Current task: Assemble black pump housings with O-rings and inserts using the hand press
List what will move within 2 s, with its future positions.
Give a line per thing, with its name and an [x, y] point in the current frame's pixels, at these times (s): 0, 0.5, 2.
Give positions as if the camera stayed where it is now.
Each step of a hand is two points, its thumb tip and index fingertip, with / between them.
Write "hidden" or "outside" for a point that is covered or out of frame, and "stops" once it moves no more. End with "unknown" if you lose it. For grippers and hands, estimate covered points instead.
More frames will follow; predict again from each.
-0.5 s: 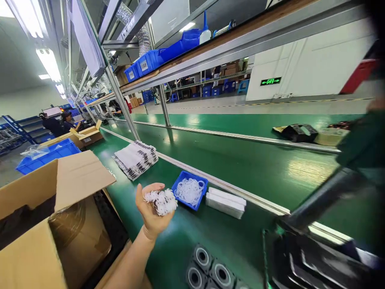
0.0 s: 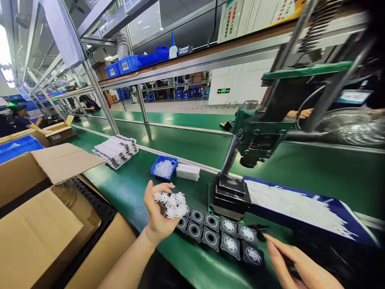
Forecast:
bunch of white and gray inserts: [172, 205] [177, 210] [184, 264]
left hand: [183, 207]/[151, 183] [169, 195]/[192, 204] [178, 254]/[195, 245]

